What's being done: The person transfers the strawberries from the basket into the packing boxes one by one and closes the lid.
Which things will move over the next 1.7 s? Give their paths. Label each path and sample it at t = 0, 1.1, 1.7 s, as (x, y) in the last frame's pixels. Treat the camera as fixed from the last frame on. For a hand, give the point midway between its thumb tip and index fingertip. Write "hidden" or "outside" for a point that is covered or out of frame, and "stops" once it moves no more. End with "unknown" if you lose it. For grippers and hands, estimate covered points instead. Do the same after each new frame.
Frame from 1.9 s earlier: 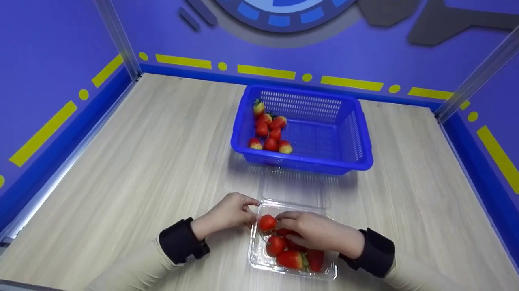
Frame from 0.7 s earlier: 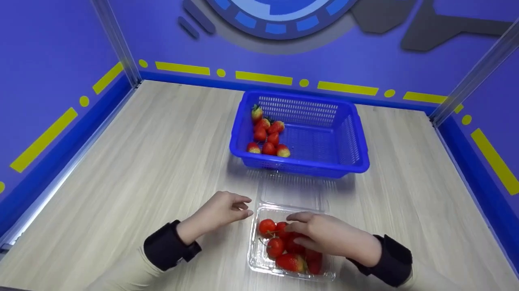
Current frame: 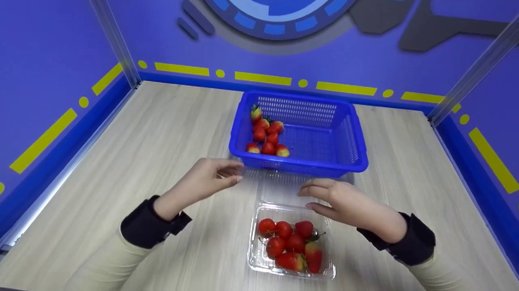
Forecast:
left hand: (244, 176) (243, 118) unknown
right hand: (305, 203) (307, 127) unknown

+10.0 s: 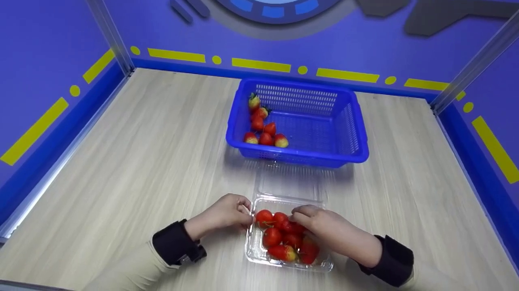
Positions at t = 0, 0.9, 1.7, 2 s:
left hand: (256, 222) (252, 207) (256, 153) unknown
right hand: (300, 227) (304, 223) (310, 166) unknown

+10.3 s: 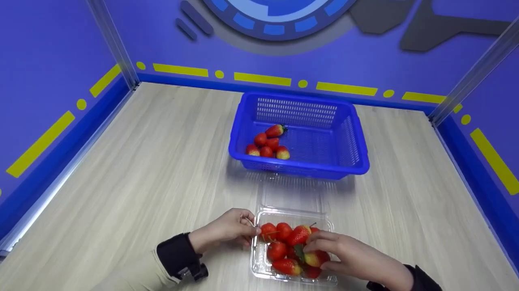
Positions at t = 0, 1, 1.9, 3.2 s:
left hand: (262, 234) (261, 233) (251, 202) unknown
right hand: (315, 265) (309, 269) (314, 241) unknown

